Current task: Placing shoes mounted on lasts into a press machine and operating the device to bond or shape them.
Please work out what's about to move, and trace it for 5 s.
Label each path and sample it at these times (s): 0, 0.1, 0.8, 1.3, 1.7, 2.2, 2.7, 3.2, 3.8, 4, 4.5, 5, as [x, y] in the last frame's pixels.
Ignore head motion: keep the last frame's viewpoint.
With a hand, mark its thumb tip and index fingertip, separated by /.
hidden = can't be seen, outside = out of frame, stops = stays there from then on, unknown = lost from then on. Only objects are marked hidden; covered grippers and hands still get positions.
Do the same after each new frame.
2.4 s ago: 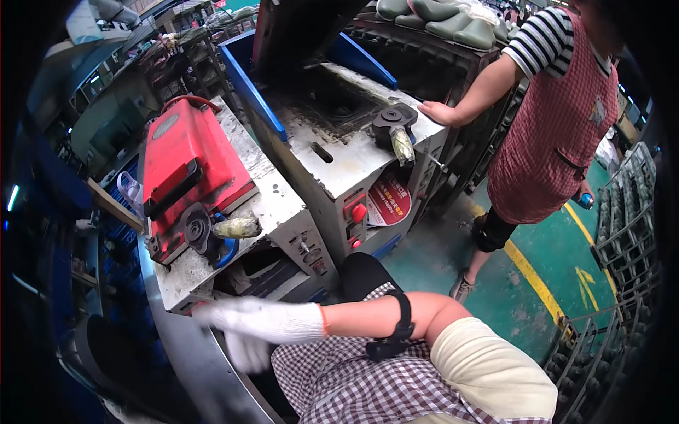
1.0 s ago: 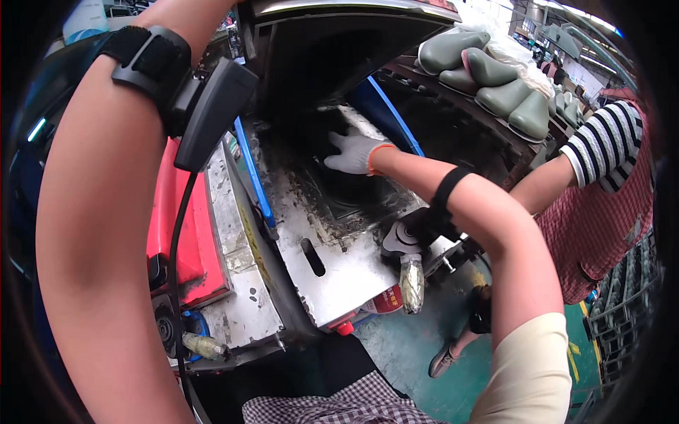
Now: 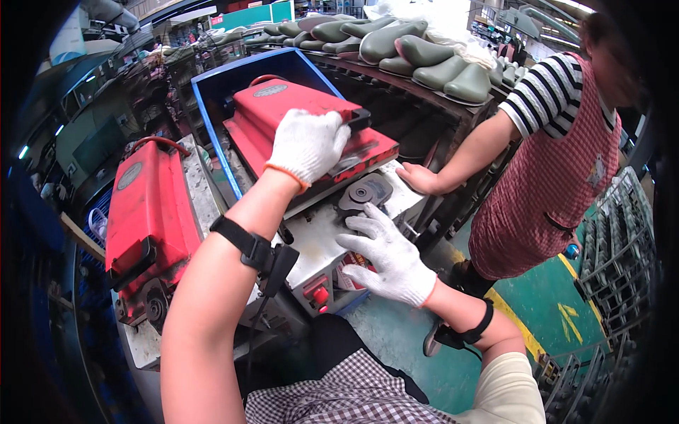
red press lid with black handle: [302, 127] [296, 128] [290, 124] [287, 131] stops
left hand: [344, 130]/[330, 131] [346, 147]/[332, 147] [343, 164]/[338, 156] [337, 323]/[357, 264] [155, 262]/[146, 255] [164, 253]/[152, 251] [161, 247]/[151, 251] [159, 249]/[150, 251] [156, 251]/[148, 251] stops
right hand: [353, 265]/[345, 238] [353, 259]/[346, 236] [359, 169]/[358, 142] [353, 157]/[352, 142] [342, 160]/[340, 149] [348, 156]/[343, 146] [345, 157]/[344, 146] stops

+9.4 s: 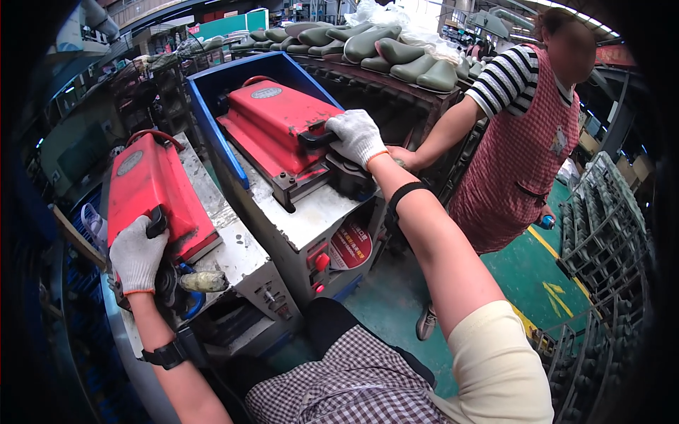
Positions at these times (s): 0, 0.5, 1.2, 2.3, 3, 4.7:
red press lid with black handle: [154, 201] [153, 202] [153, 200] [153, 202] [155, 201] [101, 141]
left hand: [163, 229]/[149, 229] [168, 222]/[149, 234] [167, 221]/[149, 234] [163, 221]/[148, 232] [160, 226]/[155, 238] [95, 339]/[100, 312]
right hand: [333, 142]/[330, 132] [332, 141]/[330, 131] [333, 142]/[331, 131] [332, 142]/[330, 131] [183, 278]/[202, 293] [124, 310]/[106, 265]

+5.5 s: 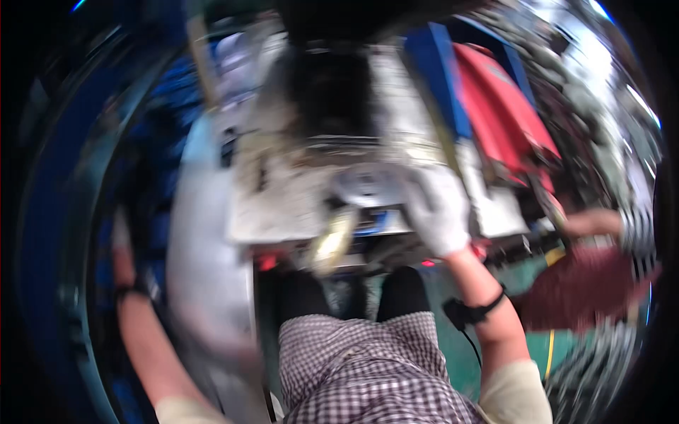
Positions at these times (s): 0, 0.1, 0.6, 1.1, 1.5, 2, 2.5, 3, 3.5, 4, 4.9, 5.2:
red press lid with black handle: [350, 16] [350, 16] [350, 16] [350, 16] [350, 16] [350, 16] outside outside [415, 85] [418, 87] [533, 121] [533, 121]
cam latch with taped lever: [541, 191] [541, 191] [541, 191] [541, 191] [541, 191] [541, 191] [541, 191] [541, 191] [541, 191] [541, 191] [524, 188] [537, 197]
cam latch with taped lever: [359, 191] [359, 191] [359, 191] [359, 191] [359, 191] [359, 191] [359, 191] [359, 191] [359, 191] [369, 194] [371, 180] [371, 180]
black boot on green last: hidden hidden hidden hidden [144, 310] [363, 111] [329, 84] [345, 87] hidden hidden hidden hidden
left hand: [137, 213]/[129, 210] [145, 218]/[137, 215] [145, 240]/[140, 240] [109, 300]/[112, 302] [120, 325]/[129, 306] [242, 96]/[256, 76] unknown
right hand: [411, 184]/[409, 172] [405, 187]/[405, 176] [396, 184]/[397, 173] [395, 185]/[397, 173] [398, 203]/[382, 168] [416, 83]/[365, 94] [311, 92]/[334, 87] [359, 84]/[368, 78] [310, 258]/[278, 259] [400, 214]/[373, 222] [543, 186]/[540, 186] [536, 207]/[548, 194]

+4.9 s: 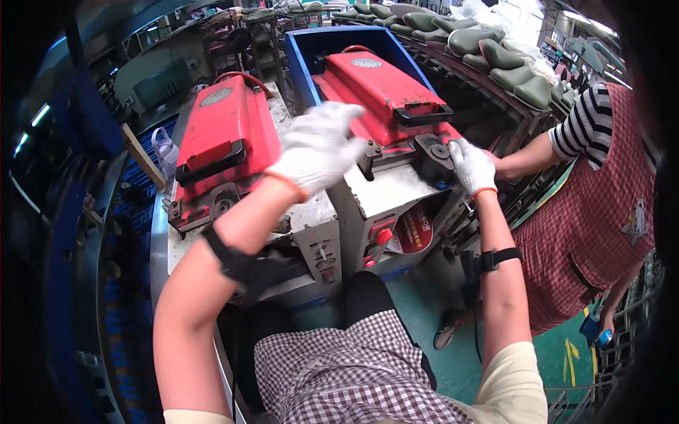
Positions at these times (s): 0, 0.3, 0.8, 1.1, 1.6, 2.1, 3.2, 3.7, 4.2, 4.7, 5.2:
red press lid with black handle: [382, 95] [379, 92] [400, 78] [427, 36] [429, 22] [390, 32] stops
red press lid with black handle: [223, 138] [223, 138] [223, 138] [223, 138] [223, 138] [223, 138] [223, 138] [223, 138] [223, 138] [240, 135] [235, 140]
black boot on green last: hidden hidden hidden [380, 112] [388, 103] [384, 166] [159, 303] [129, 272] hidden hidden hidden
left hand: [350, 139]/[342, 111] [422, 149]/[427, 114] [408, 110]/[415, 63] [397, 51]/[388, 17] [381, 13]/outside [340, 162]/[334, 148] [142, 315]/[148, 299] [131, 291]/[113, 287] [134, 228]/[126, 201] [239, 158]/[221, 151] [234, 172]/[220, 166]
right hand: [451, 144]/[454, 145] [437, 170]/[452, 150] [421, 188]/[440, 160] [400, 112]/[414, 101] [393, 78]/[397, 92] [456, 176]/[427, 152] [328, 255]/[328, 217] [382, 235]/[375, 222] [426, 160]/[438, 147] [408, 171]/[417, 153] [409, 170]/[419, 151]

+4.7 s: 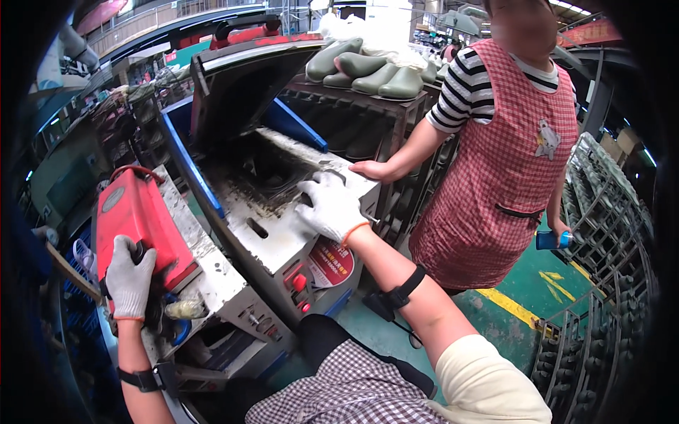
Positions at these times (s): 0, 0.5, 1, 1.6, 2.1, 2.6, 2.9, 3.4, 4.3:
left hand: [148, 252]/[131, 250] [149, 267]/[136, 265] [146, 267]/[135, 262] [146, 268]/[135, 264] [146, 266]/[136, 262] [151, 261]/[135, 269] stops

